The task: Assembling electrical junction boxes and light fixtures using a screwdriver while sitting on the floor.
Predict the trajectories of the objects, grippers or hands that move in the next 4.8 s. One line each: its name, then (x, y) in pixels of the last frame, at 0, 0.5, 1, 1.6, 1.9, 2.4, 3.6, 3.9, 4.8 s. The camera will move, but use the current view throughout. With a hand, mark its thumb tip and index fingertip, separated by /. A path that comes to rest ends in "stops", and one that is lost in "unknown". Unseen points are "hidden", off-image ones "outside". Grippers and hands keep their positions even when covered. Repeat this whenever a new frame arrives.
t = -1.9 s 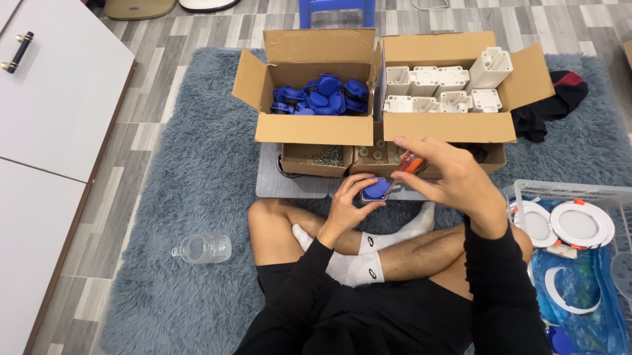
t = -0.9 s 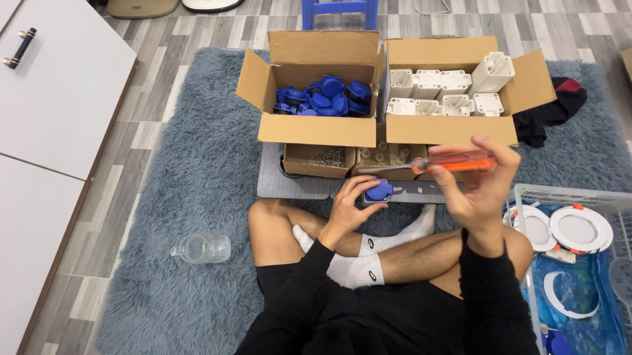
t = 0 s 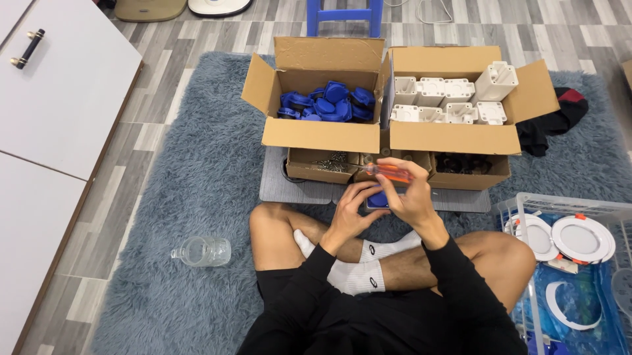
orange-handled screwdriver: (380, 171) (407, 177) (418, 183) (427, 180) (432, 178) (437, 181) (443, 200) (428, 199) (333, 154)
left hand: (390, 210)/(383, 188) (383, 205)/(368, 181) (334, 178)/(327, 158) (336, 164)/(340, 158) (337, 155)/(340, 152) (343, 161)/(343, 158) (359, 211)/(360, 209) (381, 221)/(377, 197) (342, 166)/(315, 132)
right hand: (376, 172)/(397, 161) (412, 181)/(439, 173) (431, 188)/(459, 185) (442, 185)/(470, 182) (448, 183)/(475, 182) (458, 187)/(485, 184) (459, 196)/(487, 177) (431, 197)/(462, 167) (371, 203)/(382, 181)

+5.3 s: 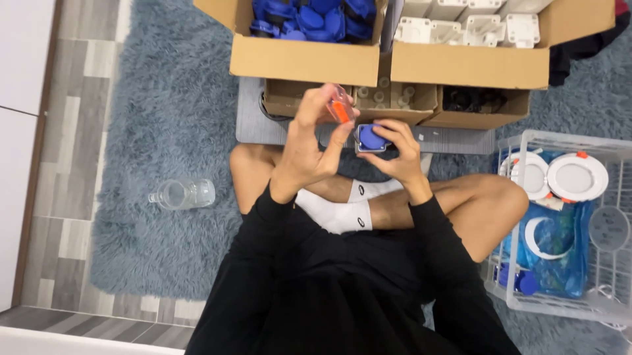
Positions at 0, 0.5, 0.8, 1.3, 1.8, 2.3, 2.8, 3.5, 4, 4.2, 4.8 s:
orange-handled screwdriver: (341, 110) (364, 120) (367, 127) (372, 131) (374, 130) (372, 135) (372, 131) (378, 142) (378, 139) (373, 135) (380, 134)
left hand: (351, 122)/(329, 79) (372, 134)/(367, 92) (378, 141)/(373, 102) (372, 126)/(391, 102) (383, 140)/(394, 105) (384, 143)/(393, 107) (387, 142)/(392, 106) (374, 137)/(400, 112) (376, 140)/(397, 108) (389, 148)/(393, 108) (389, 147)/(397, 112)

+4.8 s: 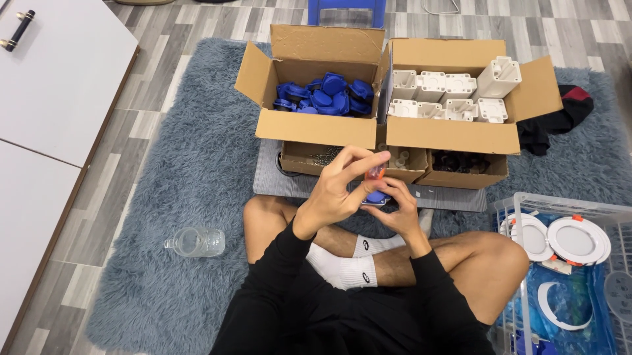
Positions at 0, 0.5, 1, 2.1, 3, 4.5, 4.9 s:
left hand: (383, 185)/(388, 156) (377, 176)/(388, 150) (377, 177)/(388, 150) (375, 174)/(389, 150) (371, 175)/(386, 151) (377, 175)/(389, 149) (383, 180)/(386, 149)

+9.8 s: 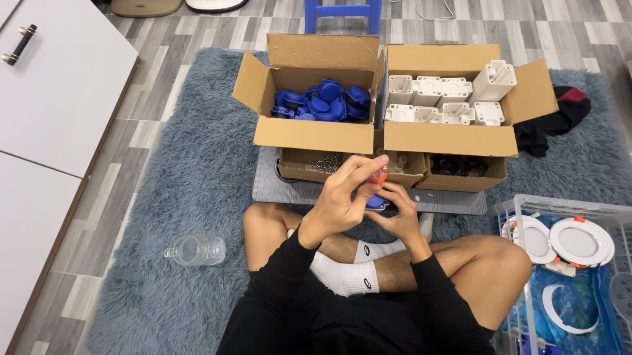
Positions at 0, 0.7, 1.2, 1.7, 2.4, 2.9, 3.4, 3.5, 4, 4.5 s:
orange-handled screwdriver: (379, 177) (374, 179) (376, 181) (378, 190) (379, 191) (288, 176) (285, 170) (287, 170) (292, 171) (284, 184)
left hand: (381, 184)/(389, 158) (382, 188)/(386, 158) (385, 191)/(388, 159) (385, 200)/(390, 167) (372, 197)/(373, 166) (308, 177)/(256, 162) (297, 170)/(261, 168) (299, 169)/(265, 167) (304, 170)/(272, 169) (297, 183)/(257, 191)

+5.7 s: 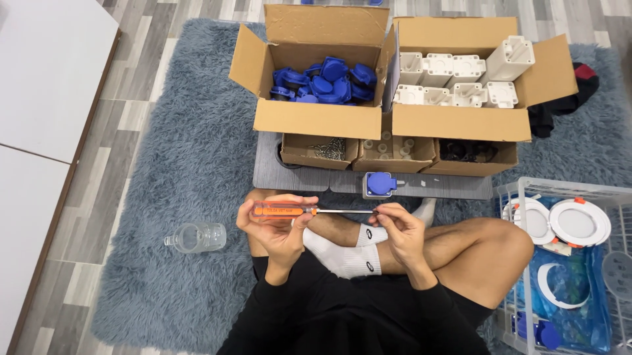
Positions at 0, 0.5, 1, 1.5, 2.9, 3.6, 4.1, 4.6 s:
orange-handled screwdriver: (304, 210) (310, 206) (293, 185) (297, 177) (373, 145) (380, 147) (379, 152) (381, 153)
left hand: (311, 212)/(250, 197) (318, 206)/(257, 189) (304, 187)/(237, 173) (311, 179)/(250, 160) (386, 160)/(381, 120) (385, 150)/(398, 126) stops
right hand: (380, 214)/(377, 207) (378, 212)/(379, 208) (363, 194)/(366, 185) (363, 195)/(368, 198) (364, 198)/(373, 200) stops

